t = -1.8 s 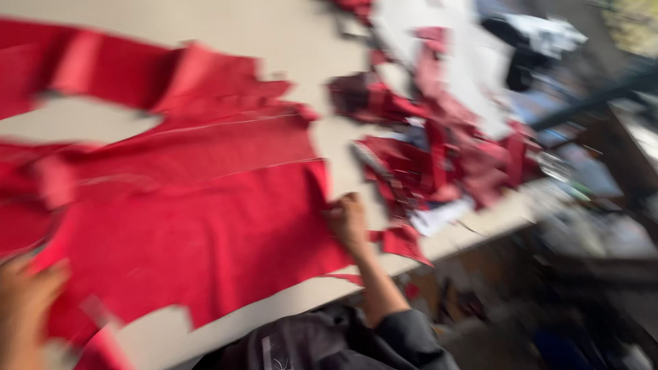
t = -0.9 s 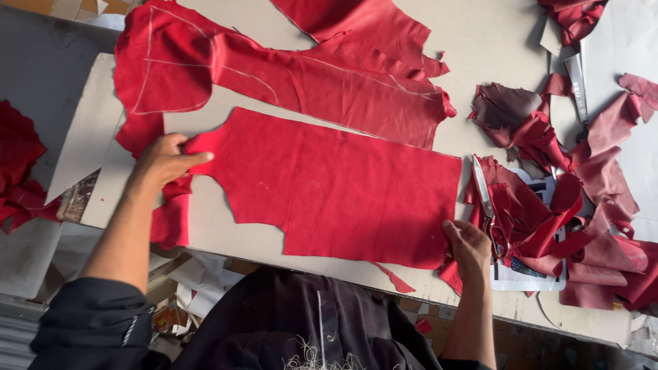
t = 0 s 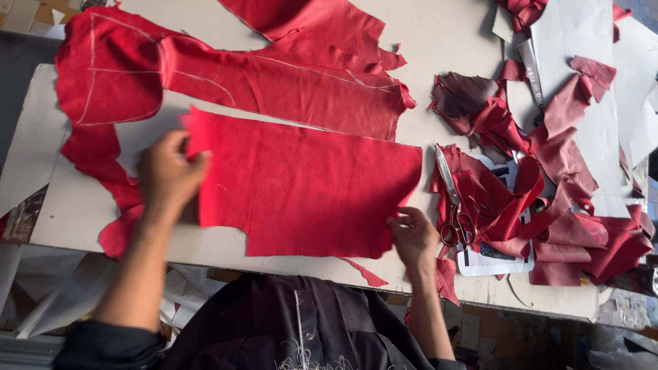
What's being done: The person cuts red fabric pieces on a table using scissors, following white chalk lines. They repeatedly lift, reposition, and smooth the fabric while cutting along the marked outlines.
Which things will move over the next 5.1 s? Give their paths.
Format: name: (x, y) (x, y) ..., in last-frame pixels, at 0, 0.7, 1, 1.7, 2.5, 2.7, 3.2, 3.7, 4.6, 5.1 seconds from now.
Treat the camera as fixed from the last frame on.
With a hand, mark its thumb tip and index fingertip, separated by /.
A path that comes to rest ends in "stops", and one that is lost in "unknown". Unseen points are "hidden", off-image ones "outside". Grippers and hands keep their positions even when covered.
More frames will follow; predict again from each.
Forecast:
wide red fabric panel: (306, 190) (305, 192) (309, 201) (427, 53) outside stops
large red fabric with chalk outlines: (239, 76) (239, 76) (239, 76) (239, 76) (206, 100) (202, 97) (210, 135) (220, 161) stops
red-handled scissors: (453, 203) (453, 203) (453, 203) (453, 203) (453, 203) (453, 203) (453, 203) (453, 203) (439, 192) (441, 273)
left hand: (209, 156)/(193, 144) (247, 184)/(232, 178) (265, 192)/(253, 172) (206, 203)/(201, 187) (85, 153)/(89, 138) (80, 161)/(84, 143) (55, 202)/(66, 179) (101, 201)/(85, 175) (373, 234)/(362, 195) (362, 244)/(365, 242)
right hand: (387, 221)/(396, 212) (362, 216)/(366, 215) (348, 211)/(352, 201) (457, 47)/(456, 40) (377, 161)/(384, 164) (370, 155)/(379, 153) (382, 195)/(384, 188) (393, 230)/(401, 222) (435, 215)/(448, 224) (432, 286)/(430, 297)

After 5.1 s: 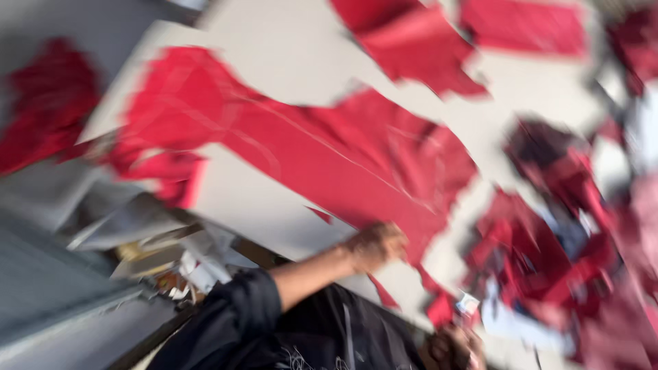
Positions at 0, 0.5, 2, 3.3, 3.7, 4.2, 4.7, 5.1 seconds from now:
large red fabric with chalk outlines: (293, 139) (310, 139) (290, 136) (317, 144) (318, 145) (316, 144) (314, 147) (308, 146)
red-handled scissors: (465, 319) (421, 295) (420, 217) (475, 223) (458, 214) (445, 217) (423, 215) (399, 208)
right hand: (451, 327)/(445, 338) (396, 348)/(389, 367) (409, 271)/(400, 290) (483, 257)/(504, 263) (462, 242)/(475, 249) (449, 241)/(463, 247) (424, 228)/(448, 233) (407, 217)/(436, 221)

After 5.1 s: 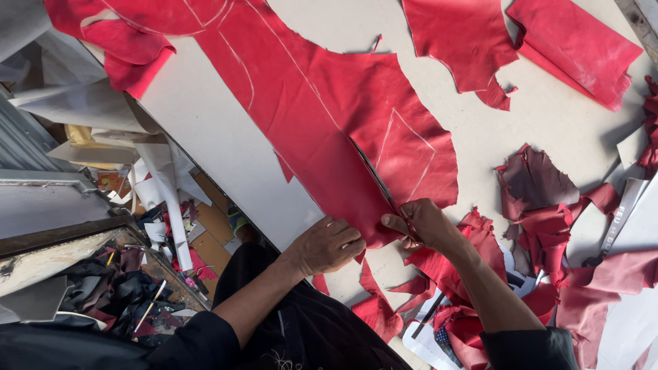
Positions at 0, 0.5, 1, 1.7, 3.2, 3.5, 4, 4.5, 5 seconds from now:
large red fabric with chalk outlines: (314, 92) (311, 85) (308, 80) (299, 72) (314, 107) (315, 112) (320, 87) (409, 134) (353, 144)
red-handled scissors: (388, 197) (372, 168) (356, 151) (339, 124) (307, 92) (300, 83) (340, 123) (377, 259) (271, 240)
left hand: (354, 252)/(357, 246) (354, 251)/(358, 244) (353, 250)/(357, 244) (354, 248)/(356, 241) (360, 259)/(360, 261) (361, 263)/(361, 265) (357, 253)/(363, 254) (356, 216)/(371, 213) (264, 113)/(294, 99)
right hand: (382, 217)/(410, 234) (368, 198)/(400, 209) (350, 174)/(375, 192) (332, 143)/(358, 163) (305, 120)/(326, 130) (296, 108)/(322, 121) (332, 165)/(339, 170) (346, 284)/(335, 285) (243, 249)/(233, 259)

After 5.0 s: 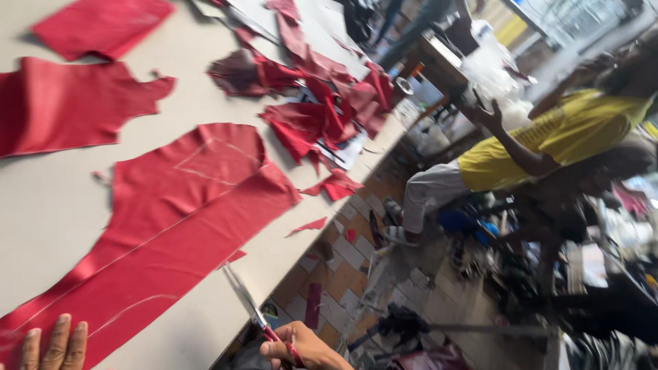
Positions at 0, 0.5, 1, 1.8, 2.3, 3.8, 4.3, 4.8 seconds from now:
large red fabric with chalk outlines: (154, 236) (158, 256) (165, 247) (164, 250) (166, 249) (130, 269) (126, 270) (118, 274)
red-handled scissors: (258, 318) outside outside outside outside (221, 338) (211, 335) (207, 316)
narrow red fabric panel: hidden hidden (205, 254) (205, 254) (205, 254) (209, 266) (202, 264) (201, 269)
left hand: (105, 349)/(85, 313) outside outside outside outside (155, 351)/(146, 344) (153, 349)/(146, 345) (145, 355)/(136, 351)
right hand: (266, 346)/(276, 353) outside outside outside outside (241, 347)/(259, 359) (227, 350)/(253, 352) (228, 324)/(254, 308)

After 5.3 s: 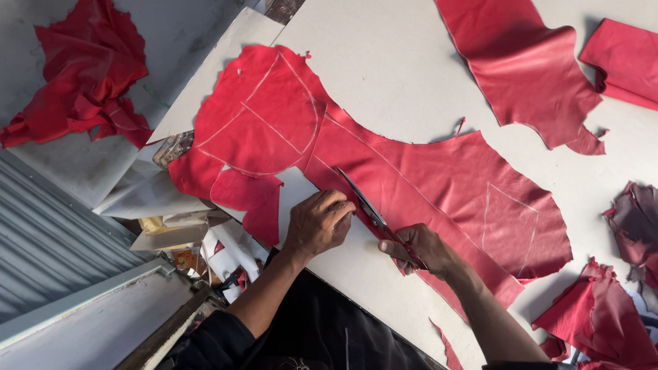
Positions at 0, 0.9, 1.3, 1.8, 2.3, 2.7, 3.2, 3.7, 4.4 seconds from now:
large red fabric with chalk outlines: (386, 152) (394, 136) stops
red-handled scissors: (377, 219) (372, 200) (368, 197) (411, 265) (450, 343) (447, 344) (465, 355) (436, 358) (445, 341)
narrow red fabric panel: (416, 218) (409, 237) (409, 240) (416, 199) (416, 199) (411, 196) (421, 210) (410, 192) (418, 195)
left hand: (347, 212)/(348, 209) (345, 221)/(350, 217) (347, 225)/(350, 222) (346, 221)/(342, 217) (458, 266)/(460, 265) (485, 276)/(488, 273) (482, 296)/(488, 295) (479, 294)/(488, 289) (490, 298)/(496, 293)
right hand: (380, 244)/(402, 259) (375, 227)/(399, 231) (372, 226)/(398, 225) (409, 294)/(412, 304) (450, 359)/outside (460, 366)/outside (473, 355)/(456, 364) outside (447, 347)/(437, 367)

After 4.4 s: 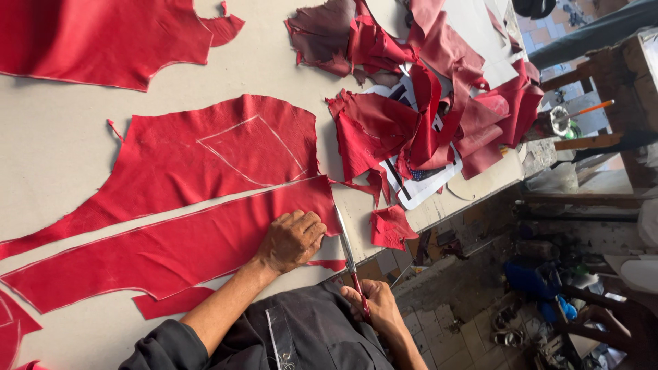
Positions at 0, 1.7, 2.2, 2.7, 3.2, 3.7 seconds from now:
large red fabric with chalk outlines: (134, 185) (134, 185) (134, 185) (134, 185) (134, 185) (106, 205)
red-handled scissors: (351, 264) hidden hidden (348, 166) stops
narrow red fabric panel: (185, 247) hidden hidden (248, 233) (203, 306) (231, 256)

